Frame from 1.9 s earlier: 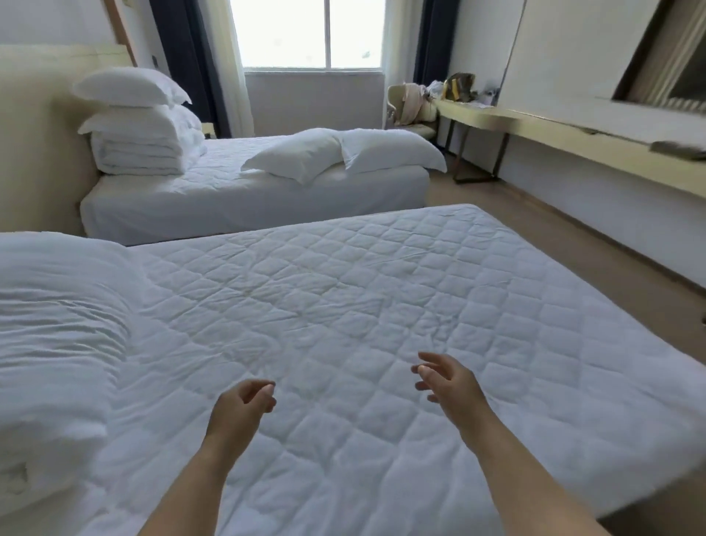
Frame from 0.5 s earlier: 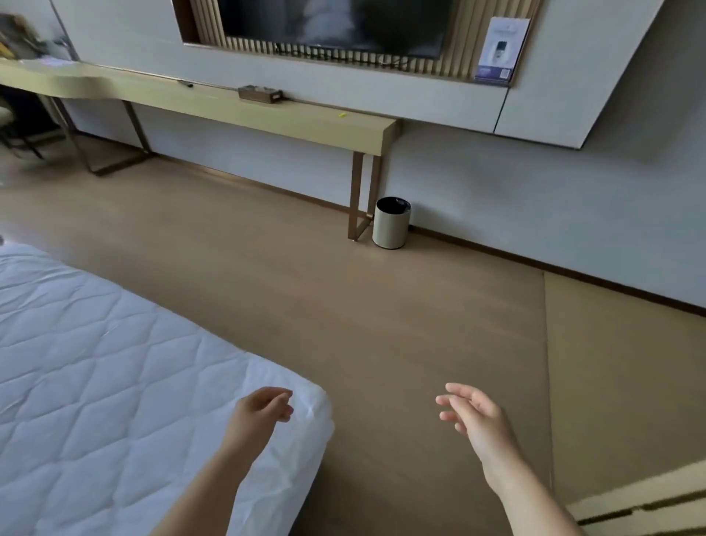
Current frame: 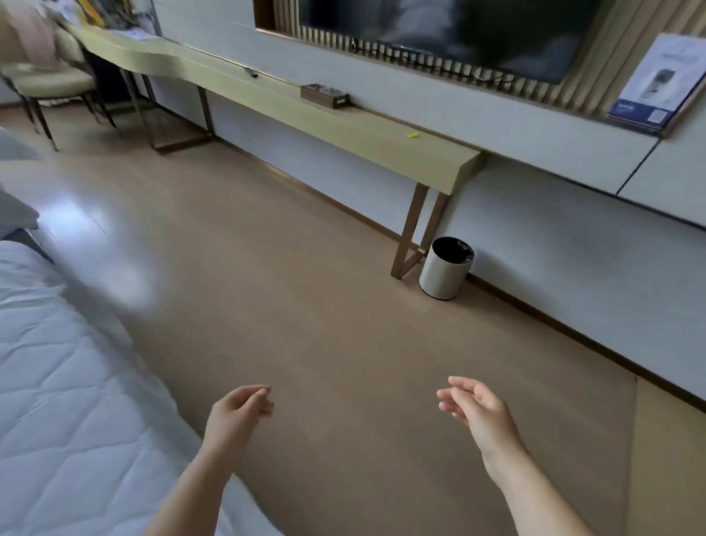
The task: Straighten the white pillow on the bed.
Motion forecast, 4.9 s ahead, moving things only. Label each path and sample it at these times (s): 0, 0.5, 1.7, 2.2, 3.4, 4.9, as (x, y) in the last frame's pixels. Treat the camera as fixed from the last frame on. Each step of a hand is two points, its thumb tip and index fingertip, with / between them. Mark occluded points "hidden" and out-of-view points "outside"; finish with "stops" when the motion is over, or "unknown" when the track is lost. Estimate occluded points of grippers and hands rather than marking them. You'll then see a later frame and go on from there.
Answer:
white pillow: (13, 146) (13, 146) (13, 146) (13, 146) outside outside
left hand: (263, 391)/(274, 392) (247, 236)/(255, 228) outside outside outside outside
right hand: (451, 389)/(444, 380) (364, 226)/(358, 222) (77, 107)/(70, 102) outside outside outside

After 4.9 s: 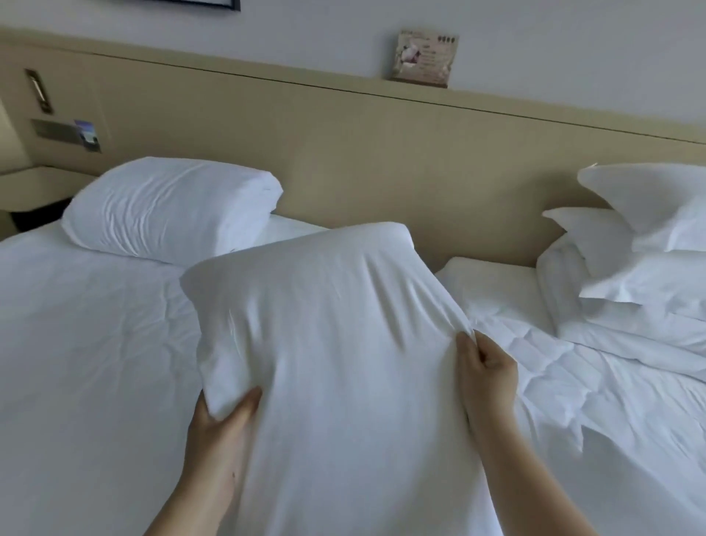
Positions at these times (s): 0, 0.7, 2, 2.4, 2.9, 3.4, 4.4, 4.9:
white pillow: (353, 392) (309, 191) (204, 175) (199, 163) (198, 172) (222, 170) hidden hidden
left hand: (270, 383)/(240, 361) (266, 194)/(253, 182) (171, 162)/(151, 179) (160, 150)/(146, 155) (157, 166)/(148, 179) (216, 177)/(199, 188) (408, 376)/(405, 356) (639, 460)/(666, 480)
right hand: (465, 336)/(462, 363) (353, 161)/(358, 167) (218, 148)/(224, 150) (206, 128)/(205, 130) (207, 138)/(203, 131) (237, 152)/(232, 146) (306, 355)/(305, 371) outside

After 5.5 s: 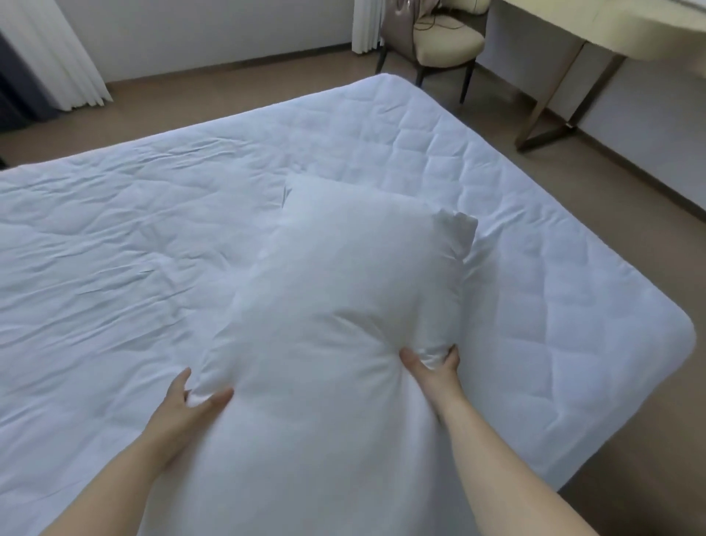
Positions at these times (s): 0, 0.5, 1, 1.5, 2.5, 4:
white pillow: (325, 365) (330, 365) outside hidden hidden hidden
left hand: (239, 379)/(194, 362) (233, 393)/(226, 398) outside unknown
right hand: (399, 351)/(450, 343) (426, 351)/(442, 360) outside unknown

